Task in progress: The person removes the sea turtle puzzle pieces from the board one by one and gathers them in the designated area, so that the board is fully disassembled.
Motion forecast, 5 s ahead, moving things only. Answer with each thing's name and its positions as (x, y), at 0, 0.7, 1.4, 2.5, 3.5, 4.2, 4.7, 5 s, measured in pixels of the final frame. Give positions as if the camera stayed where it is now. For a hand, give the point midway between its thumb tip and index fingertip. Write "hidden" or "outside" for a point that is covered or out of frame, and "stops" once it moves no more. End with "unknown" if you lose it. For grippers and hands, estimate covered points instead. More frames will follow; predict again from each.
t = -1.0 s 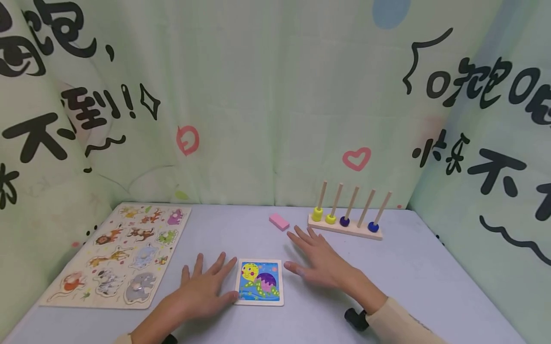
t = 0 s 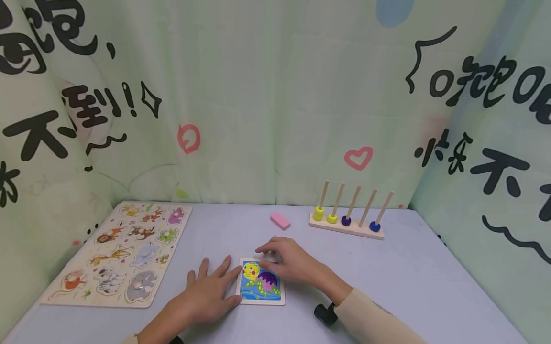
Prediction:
right hand: (266, 257) (254, 263) (254, 262) (255, 260) (255, 259) stops

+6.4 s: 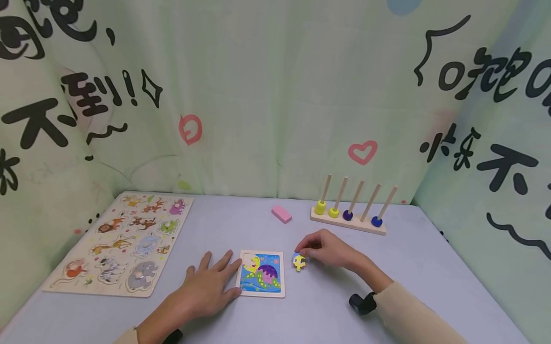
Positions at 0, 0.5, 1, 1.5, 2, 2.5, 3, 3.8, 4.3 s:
right hand: (305, 251) (307, 253) (307, 253) (304, 251) (290, 253) (271, 254) (259, 257) stops

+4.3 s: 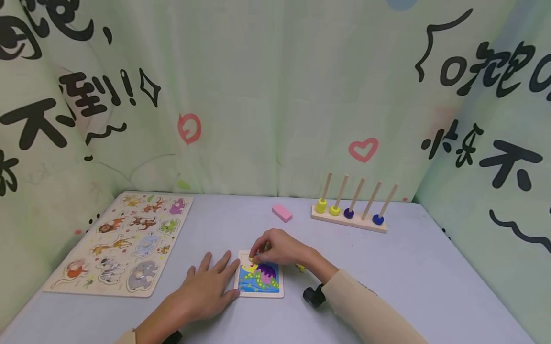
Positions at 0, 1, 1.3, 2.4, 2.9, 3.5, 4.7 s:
blue and yellow jigsaw piece: (258, 261) (259, 259) (258, 258) (259, 257) (260, 257) (264, 255) (314, 259)
right hand: (260, 258) (260, 262) (261, 259) (266, 250) (266, 250) (272, 247) (319, 251)

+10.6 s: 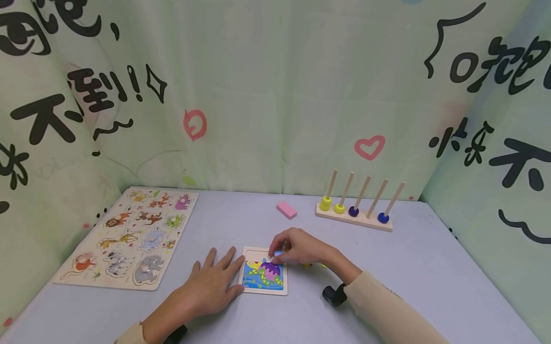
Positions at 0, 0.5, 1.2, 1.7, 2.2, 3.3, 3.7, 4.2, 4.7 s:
blue jigsaw piece with pink detail: (277, 257) (277, 256) (277, 256) (277, 256) (275, 256) (275, 258) (276, 257) (286, 258) (304, 260)
right hand: (279, 256) (280, 250) (282, 250) (280, 252) (279, 252) (280, 250) (280, 248) (291, 247) (309, 248)

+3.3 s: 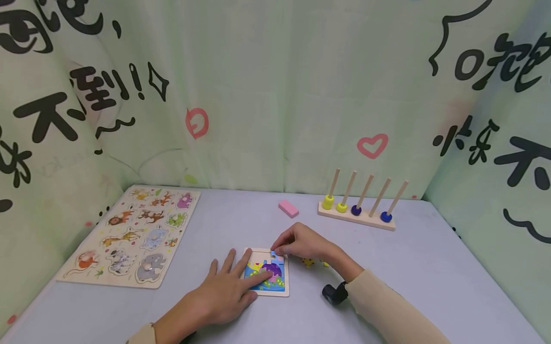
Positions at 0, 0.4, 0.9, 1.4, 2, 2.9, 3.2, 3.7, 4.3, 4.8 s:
blue jigsaw piece with pink detail: (277, 257) (278, 256) (288, 257) (306, 259) (334, 260) (351, 266) stops
right hand: (282, 249) (282, 247) (293, 246) (311, 247) (337, 249) (352, 256) (352, 256) (354, 255) (350, 253) (325, 250)

